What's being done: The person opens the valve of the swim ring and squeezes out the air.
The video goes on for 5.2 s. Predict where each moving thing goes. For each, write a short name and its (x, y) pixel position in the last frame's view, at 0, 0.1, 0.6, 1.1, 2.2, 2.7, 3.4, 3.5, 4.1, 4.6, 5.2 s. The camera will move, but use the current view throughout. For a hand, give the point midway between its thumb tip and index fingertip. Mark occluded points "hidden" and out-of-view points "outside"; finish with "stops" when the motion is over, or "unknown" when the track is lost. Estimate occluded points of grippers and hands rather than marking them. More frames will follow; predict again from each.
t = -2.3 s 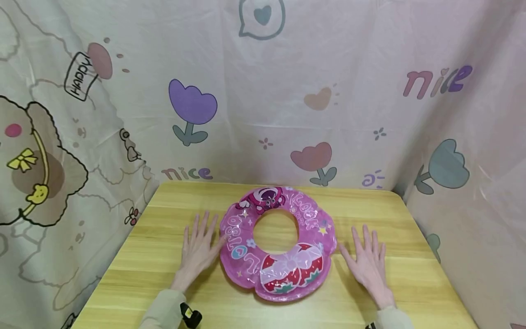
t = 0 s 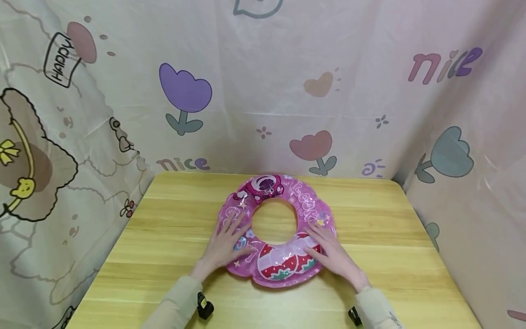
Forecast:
left hand: (246, 237) (245, 236) (252, 243) stops
right hand: (302, 240) (305, 238) (316, 213) (316, 213) (321, 211) (323, 209) (323, 211) (322, 213) (296, 232) (292, 236) (293, 236)

